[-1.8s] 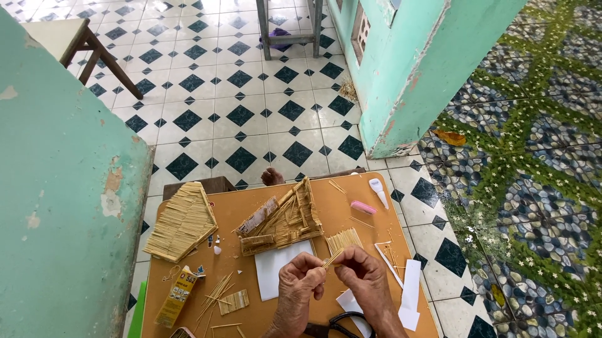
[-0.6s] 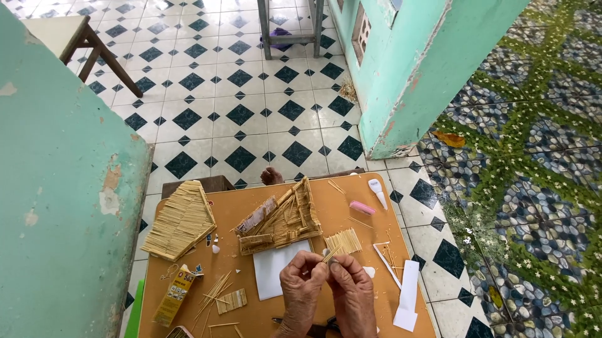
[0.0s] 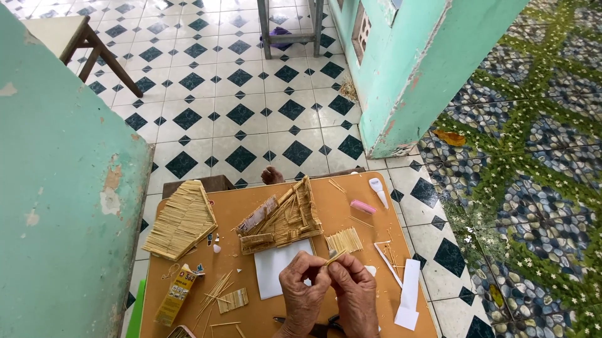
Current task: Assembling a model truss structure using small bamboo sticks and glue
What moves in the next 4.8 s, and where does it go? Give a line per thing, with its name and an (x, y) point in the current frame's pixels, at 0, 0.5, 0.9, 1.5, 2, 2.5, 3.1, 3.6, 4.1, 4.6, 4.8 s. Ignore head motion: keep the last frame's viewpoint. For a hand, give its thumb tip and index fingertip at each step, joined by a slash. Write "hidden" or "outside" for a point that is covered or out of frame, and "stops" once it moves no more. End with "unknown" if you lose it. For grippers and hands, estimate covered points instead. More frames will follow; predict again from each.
left hand: (322, 268)/(328, 269) (328, 266)/(327, 273) (323, 268)/(325, 272) (329, 268)/(327, 272) (330, 269)/(330, 269) (330, 273)/(329, 271) (329, 279)/(328, 279) stops
right hand: (332, 266)/(332, 261) (331, 267)/(330, 265) (327, 268)/(325, 264) (327, 266)/(328, 270) (329, 263)/(331, 272) (328, 267)/(330, 271) (328, 275)/(331, 278) (330, 270)/(331, 275) (330, 271)/(328, 270) (328, 273)/(327, 273) (330, 272)/(327, 275)

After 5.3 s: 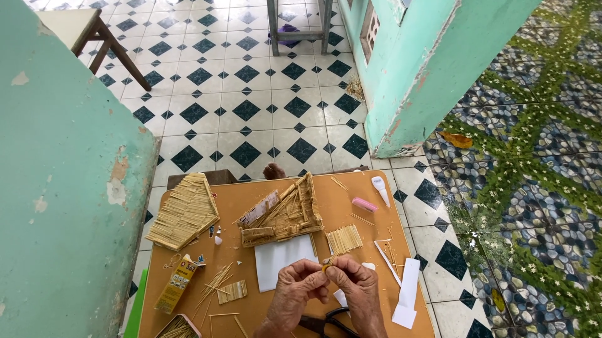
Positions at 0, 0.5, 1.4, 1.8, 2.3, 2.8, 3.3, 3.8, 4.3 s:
small bunch of bamboo sticks: (330, 262) (330, 259) (330, 261) (327, 259) (321, 249) (316, 244) (319, 243) (321, 243) (327, 250)
yellow and silver foil scrap: (326, 265) (325, 262) hidden hidden hidden (319, 254) (321, 253) (323, 254) (327, 259)
left hand: (326, 273)/(326, 274) (330, 270)/(329, 272) (325, 261)/(323, 267) (318, 260)/(317, 269) (316, 255)/(317, 259) (313, 249)/(313, 253) (317, 249)/(317, 251) (318, 249)/(318, 252) (322, 256)/(322, 257)
right hand: (328, 269)/(327, 272) (328, 264)/(325, 269) (326, 270)/(326, 270) (322, 270)/(325, 271) (322, 262)/(322, 259) (318, 259)/(317, 255) (322, 258)/(319, 255) (322, 260)/(322, 256) (327, 265)/(324, 264)

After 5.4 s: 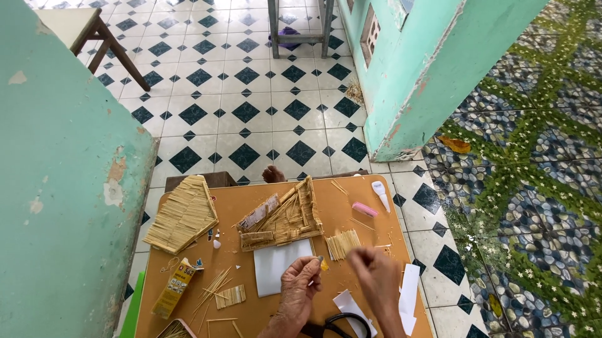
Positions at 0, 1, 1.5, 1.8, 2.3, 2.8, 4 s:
yellow and silver foil scrap: (323, 264) (306, 275) (343, 282) hidden hidden hidden (362, 285)
small white glue bottle: (375, 268) (375, 268) (375, 268) (375, 268) (383, 265) (385, 263) (300, 279)
left hand: (318, 263)/(318, 262) (301, 272)/(302, 272) (341, 281)/(340, 282) (331, 283)/(335, 273) (378, 270)/(372, 260) (374, 265)/(373, 262) (310, 296)/(305, 285)
right hand: (349, 254)/(346, 256) (350, 222)/(350, 214) (343, 289)/(346, 280) (360, 284)/(361, 276) (386, 297)/(388, 289) (407, 293)/(407, 286) (344, 213)/(348, 218)

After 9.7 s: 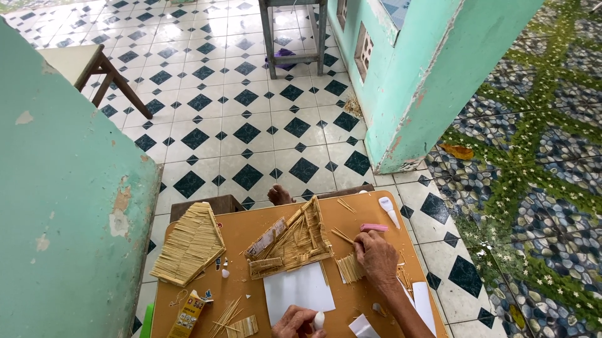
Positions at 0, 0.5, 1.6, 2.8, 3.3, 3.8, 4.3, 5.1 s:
small white glue bottle: (318, 320) (318, 320) (318, 320) (209, 287) (204, 292) (209, 293) (212, 294) (219, 290)
left hand: (326, 326)/(319, 314) (326, 327)/(318, 315) (324, 324)/(318, 313) (219, 291)/(208, 283) (213, 295)/(207, 291) (208, 304)/(207, 293) (206, 303)/(207, 298) (199, 303)/(197, 298)
right hand: (354, 243)/(357, 241) (349, 241)/(354, 239) (347, 241)/(355, 241) (267, 307)/(258, 296) (216, 297)/(217, 294) (216, 295)/(220, 288) (228, 288)/(226, 280) (227, 288)/(230, 288)

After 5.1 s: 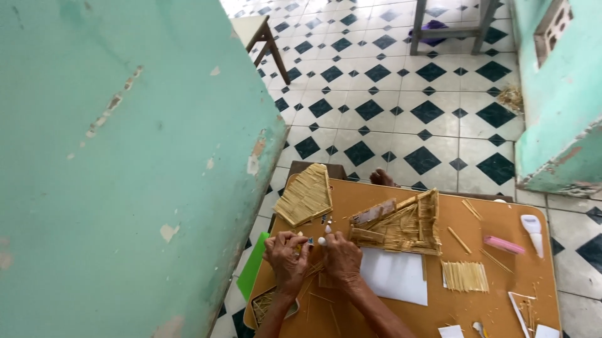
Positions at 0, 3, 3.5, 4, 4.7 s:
right hand: (328, 242)/(330, 243) (353, 328)/(354, 327) (416, 299)/(418, 291) (420, 304)/(422, 298) (405, 308)/(405, 301)

